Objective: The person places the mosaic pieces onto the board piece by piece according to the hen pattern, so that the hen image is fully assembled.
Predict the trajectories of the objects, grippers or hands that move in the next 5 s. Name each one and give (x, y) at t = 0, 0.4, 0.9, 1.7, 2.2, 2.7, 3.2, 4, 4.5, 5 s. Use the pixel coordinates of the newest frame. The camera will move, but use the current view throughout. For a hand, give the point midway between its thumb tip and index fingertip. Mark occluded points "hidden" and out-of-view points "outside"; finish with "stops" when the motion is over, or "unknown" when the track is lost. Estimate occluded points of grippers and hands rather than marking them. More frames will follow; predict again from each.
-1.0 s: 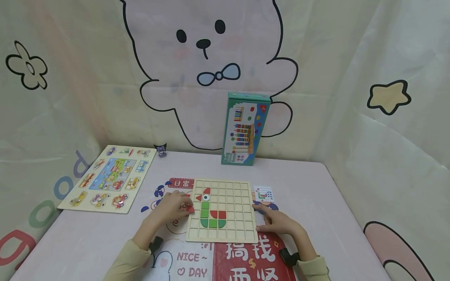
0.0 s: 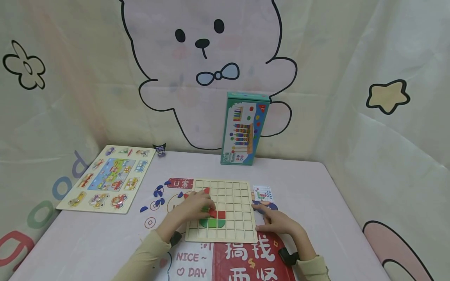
red quarter-circle mosaic piece: (213, 213) (219, 214) (223, 212) (230, 214) stops
left hand: (216, 214) (222, 216) (227, 210) (233, 217) (233, 217) (230, 220) (224, 216) (200, 205) (191, 201) (191, 199)

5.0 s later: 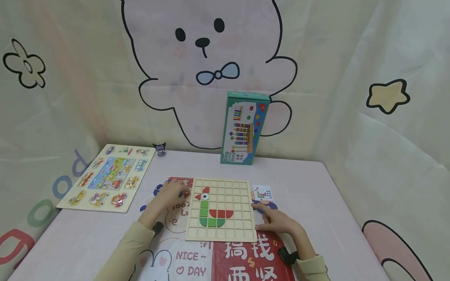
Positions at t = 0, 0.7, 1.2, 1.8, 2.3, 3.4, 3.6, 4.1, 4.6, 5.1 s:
red triangle mosaic piece: (186, 195) (186, 196) (187, 200) (195, 207) (202, 214) (211, 231) stops
left hand: (190, 198) (190, 200) (191, 203) (199, 210) (206, 216) (216, 232) (216, 234) (215, 235) (206, 231) (184, 227)

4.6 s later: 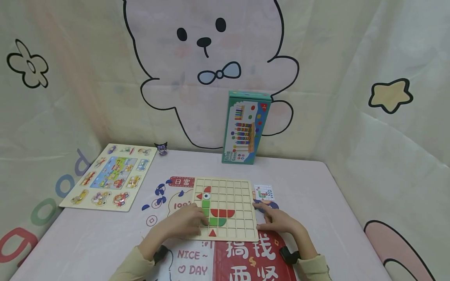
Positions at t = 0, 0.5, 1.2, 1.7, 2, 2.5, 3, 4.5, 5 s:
blue semicircle mosaic piece: (145, 207) (145, 207) (143, 206) (142, 206) (142, 206) (145, 206) (153, 206) (196, 203) (208, 202)
left hand: (207, 231) (186, 226) (156, 215) (146, 209) (144, 207) (147, 209) (158, 210) (200, 205) (212, 204)

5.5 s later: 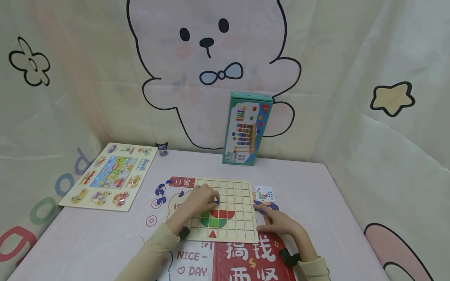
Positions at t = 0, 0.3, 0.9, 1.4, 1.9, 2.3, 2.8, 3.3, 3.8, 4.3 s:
blue semicircle mosaic piece: (217, 201) (222, 201) (231, 205) stops
left hand: (221, 204) (227, 204) (235, 207) (236, 208) (236, 207) (227, 204) (210, 202) (194, 203) (175, 205) (165, 205)

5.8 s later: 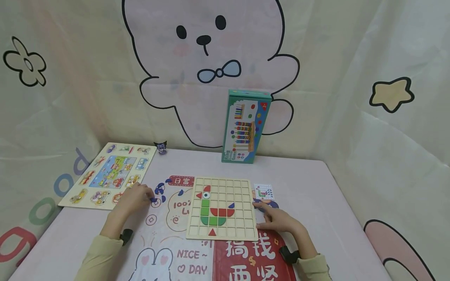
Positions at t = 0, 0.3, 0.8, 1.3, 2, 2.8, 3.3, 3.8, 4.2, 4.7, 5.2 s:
blue semicircle mosaic piece: (154, 200) (154, 201) (161, 200) (175, 201) (195, 201) (212, 199) (222, 198) (231, 196) (239, 197) stops
left hand: (153, 201) (156, 203) (162, 204) (177, 204) (197, 204) (215, 202) (225, 201) (235, 199) (241, 199) stops

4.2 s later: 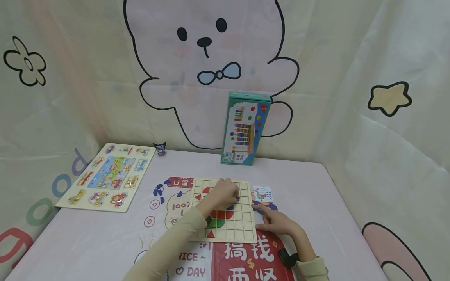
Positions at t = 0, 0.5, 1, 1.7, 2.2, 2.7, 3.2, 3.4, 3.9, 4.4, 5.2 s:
left hand: (241, 201) (243, 202) (240, 201) (225, 195) (208, 194) (190, 193) (172, 194) (166, 195) (162, 195) (157, 195) (157, 198)

